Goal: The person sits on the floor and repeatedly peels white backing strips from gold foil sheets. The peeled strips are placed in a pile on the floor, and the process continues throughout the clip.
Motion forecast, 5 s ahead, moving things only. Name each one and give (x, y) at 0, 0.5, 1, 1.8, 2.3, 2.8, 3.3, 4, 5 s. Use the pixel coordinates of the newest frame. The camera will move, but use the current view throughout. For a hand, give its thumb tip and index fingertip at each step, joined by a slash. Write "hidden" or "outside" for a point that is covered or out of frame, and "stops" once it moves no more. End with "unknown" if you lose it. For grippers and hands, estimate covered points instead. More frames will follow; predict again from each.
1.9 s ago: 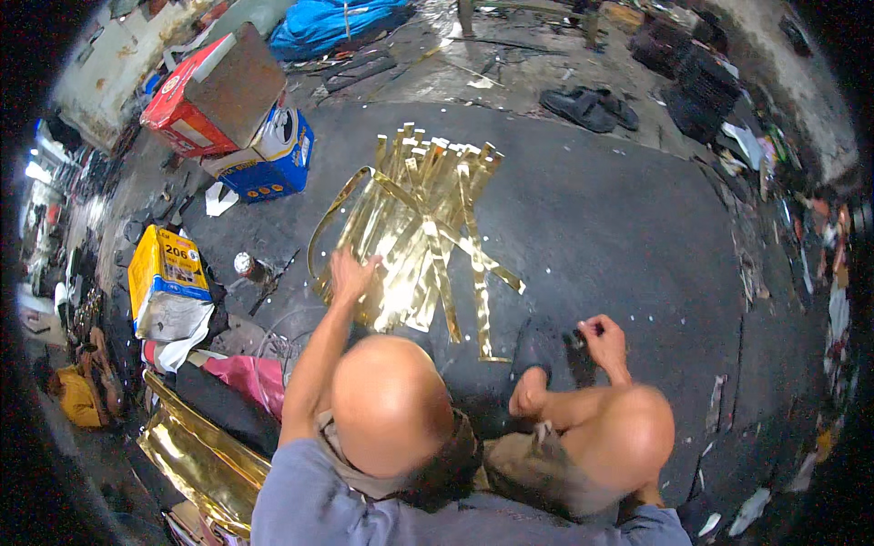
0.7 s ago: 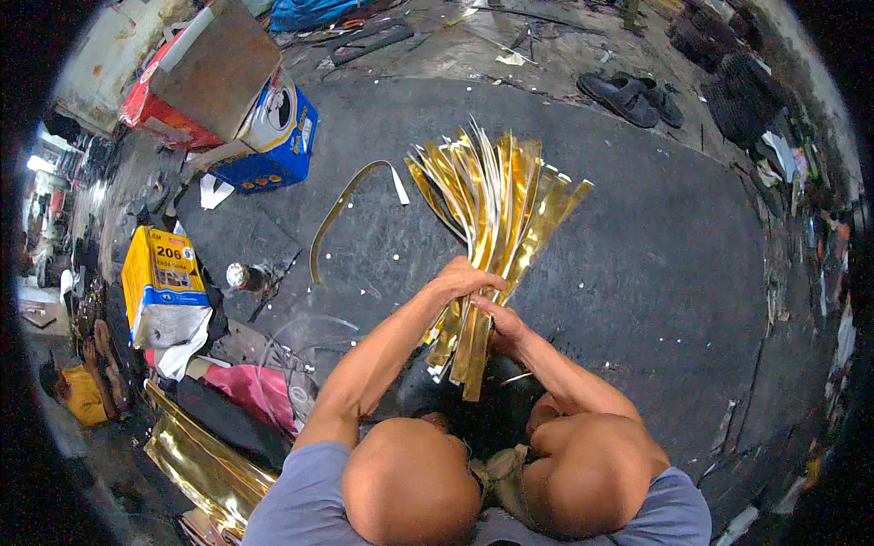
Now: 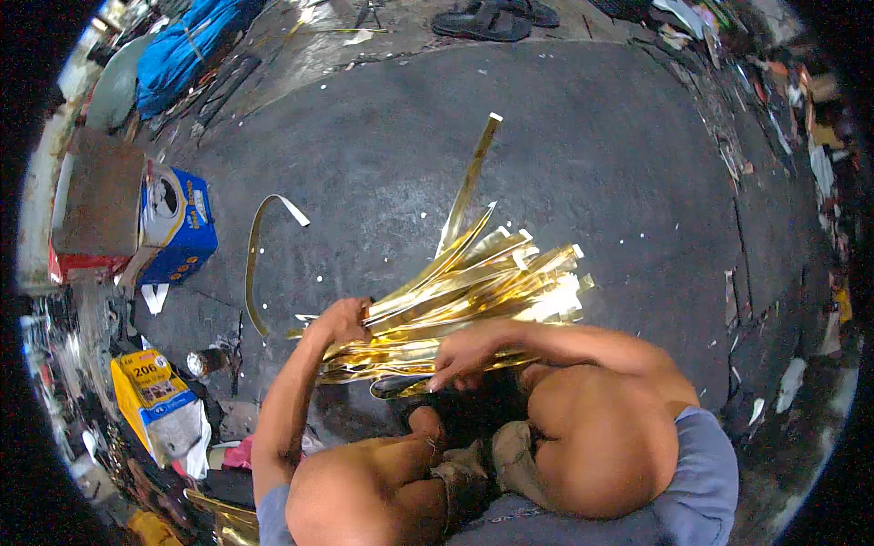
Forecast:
bundle of gold foil strips: (451, 307) (457, 311) (453, 302) (476, 316) stops
gold strip with white backing: (468, 184) (468, 184) (477, 189) (462, 257) (469, 243) (627, 266) hidden hidden hidden
bunch of peeled gold and white strips: hidden hidden hidden hidden hidden hidden hidden (489, 225) (601, 226)
left hand: (369, 343)/(374, 312) (426, 304)/(418, 279) (454, 320)/(445, 297) (478, 313)/(460, 316) (457, 286)/(453, 287) (216, 297)/(213, 281) (459, 267)/(450, 266) (397, 252)/(407, 249) (484, 292)/(471, 287)
right hand: (431, 386)/(457, 380) (518, 157)/(517, 147) (524, 146)/(524, 136) (484, 309)/(481, 308) (476, 279)/(474, 288) (701, 231)/(696, 228) (522, 226)/(518, 218) (560, 218)/(546, 215) (528, 253)/(546, 253)

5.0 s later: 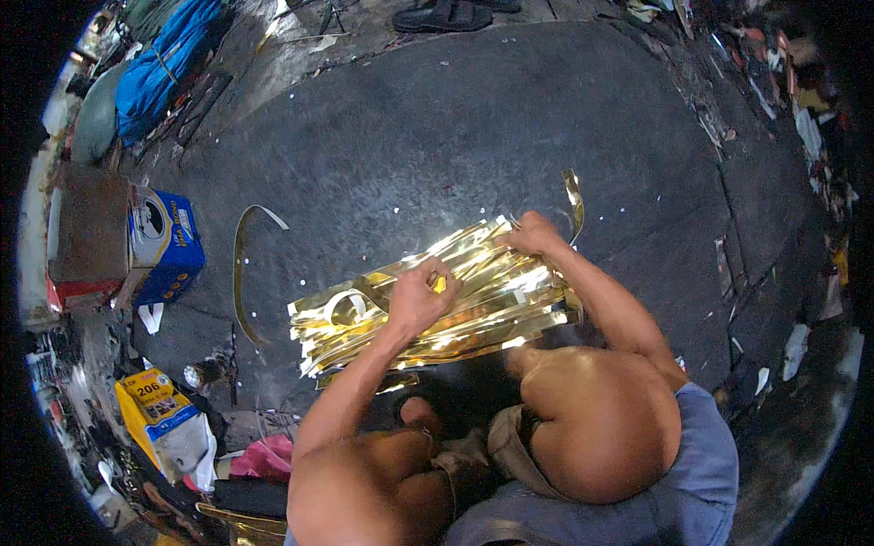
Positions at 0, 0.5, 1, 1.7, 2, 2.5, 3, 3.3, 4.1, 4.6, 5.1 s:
bunch of peeled gold and white strips: (574, 205) (573, 207) (543, 223) (615, 247) (571, 233) (565, 236) (601, 236) (626, 266) (565, 242) (500, 264) (626, 254)
left hand: (457, 281)/(444, 277) (476, 247)/(465, 253) (478, 248)/(479, 263) (195, 313)/(193, 305) (418, 264)/(398, 252) (479, 254)/(464, 273) (254, 265)/(263, 258) (181, 311)/(185, 302) (499, 287)/(483, 290) (435, 271)/(437, 274) (203, 319)/(211, 326)
right hand: (502, 239)/(521, 238) (509, 239)/(515, 236) (482, 258)/(480, 260) (660, 173)/(655, 173) (497, 242)/(520, 240) (485, 241)/(486, 247) (625, 177)/(609, 170) (668, 187)/(665, 187) (513, 266)/(515, 271) (527, 242)/(518, 246) (714, 192)/(706, 191)

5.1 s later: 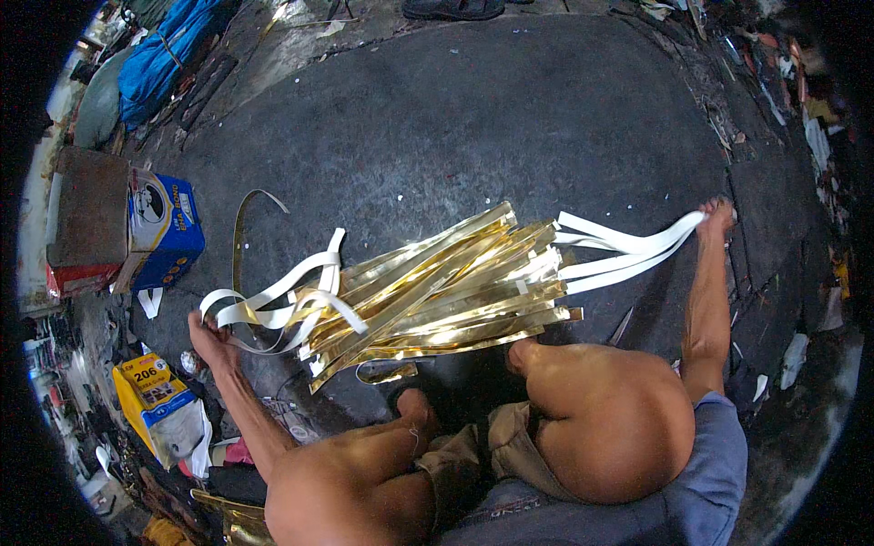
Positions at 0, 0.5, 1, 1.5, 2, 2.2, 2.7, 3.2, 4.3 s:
bunch of peeled gold and white strips: (628, 253) (286, 214) (350, 121) (409, 172) stops
bunch of peeled gold and white strips: hidden hidden hidden hidden (457, 272) (382, 292) (414, 287) (648, 249) (482, 226)
left hand: (200, 305)/(208, 312) (214, 33)/outside (428, 262)/(414, 244) (415, 283)/(412, 279) (433, 265)/(426, 266) (465, 281)/(453, 296) (450, 288)/(449, 298) (226, 307)/(236, 306) (446, 237)/(452, 252)
right hand: (718, 194)/(711, 194) (280, 173)/(263, 89) (410, 38)/(412, 51) (486, 263)/(483, 253) (484, 263)/(484, 267) (470, 282)/(468, 283) (466, 272)/(457, 281) (706, 205)/(698, 199) (458, 224)/(461, 236)

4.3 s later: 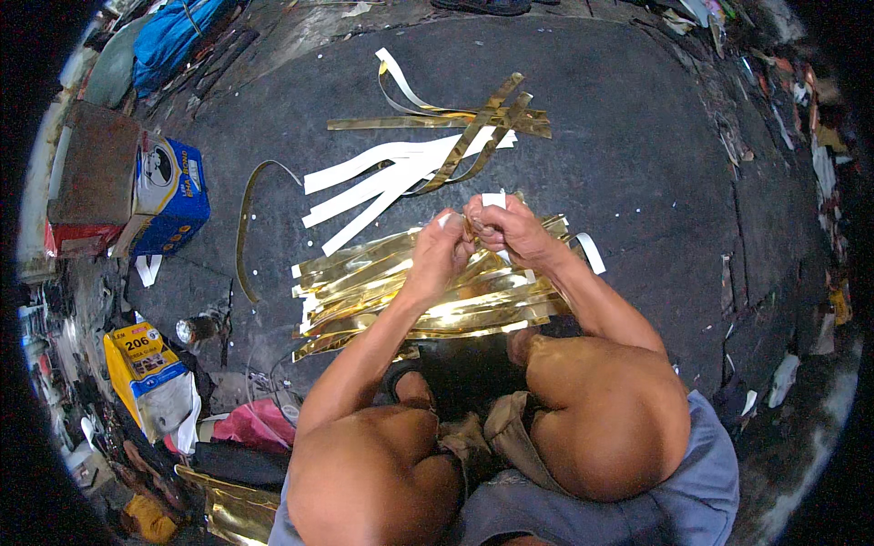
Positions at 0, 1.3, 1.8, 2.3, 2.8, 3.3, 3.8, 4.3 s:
bunch of peeled gold and white strips: (498, 212) (483, 184) (636, 241) (589, 212) (572, 237) (598, 229) (613, 235) (597, 214)
left hand: (462, 219)/(465, 235) (337, 220)/(351, 222) (187, 282)/(191, 280) (473, 288)/(460, 280) (493, 271)/(476, 284) (274, 238)/(282, 231) (328, 222)/(334, 227) (462, 279)/(450, 275)
right hand: (475, 207)/(477, 220) (575, 174)/(556, 170) (679, 189)/(679, 184) (505, 259)/(503, 247) (486, 265)/(491, 267) (638, 187)/(627, 180) (553, 245)/(554, 217) (522, 219)/(516, 217)

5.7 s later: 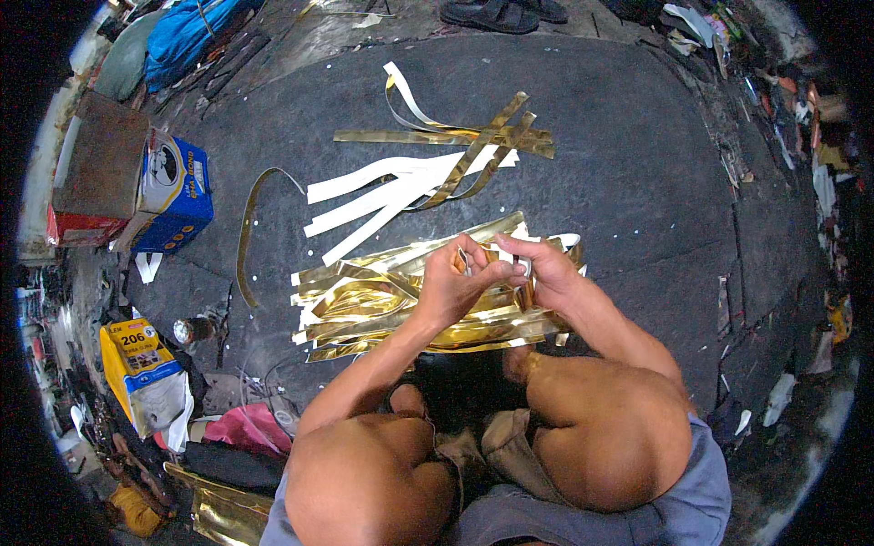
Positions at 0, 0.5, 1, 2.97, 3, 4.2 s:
bunch of peeled gold and white strips: (526, 259) (510, 250) (509, 257) (594, 302) (597, 310) (603, 245)
left hand: (506, 266)/(480, 269) (491, 275)/(476, 284) (483, 258)/(474, 272) (283, 225)/(287, 234) (322, 232)/(320, 236) (222, 258)/(224, 273)
right hand: (501, 239)/(495, 245) (491, 239)/(491, 250) (490, 244)/(483, 256) (553, 272)/(574, 282) (549, 273)/(569, 285) (682, 209)/(669, 199)

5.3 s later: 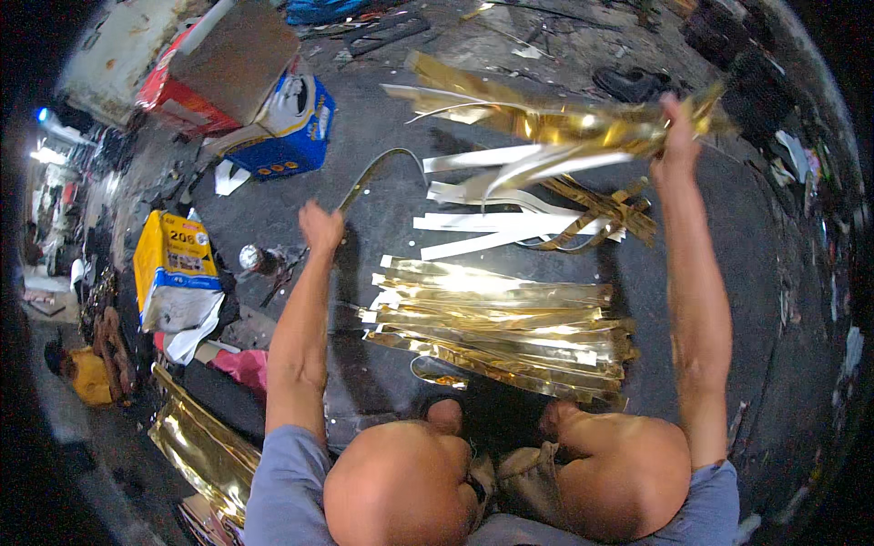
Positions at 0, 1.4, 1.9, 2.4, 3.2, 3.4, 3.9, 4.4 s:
curved gold foil strip: (369, 171) (499, 163) stops
bunch of peeled gold and white strips: (560, 130) (589, 198) stops
gold strip with white backing: hidden hidden (576, 287) (574, 316) (675, 306) (669, 307) (664, 315) (597, 318)
peeled gold foil strip: hidden hidden hidden hidden (406, 229) (490, 243) (488, 299) (492, 285)
left hand: (334, 210)/(320, 204) (513, 289)/(509, 277) (568, 336)/(569, 327) (571, 320)/(565, 323) (288, 197)/(298, 198) (473, 213)/(459, 203) (571, 323)/(555, 319) (584, 320)/(575, 306)
right hand: (668, 99)/(664, 101) (607, 303)/(605, 286) (619, 302)/(615, 301) (581, 315)/(573, 323) (740, 316)/(734, 320) (617, 297)/(626, 283) (609, 304)/(612, 301) (584, 310)/(578, 318)

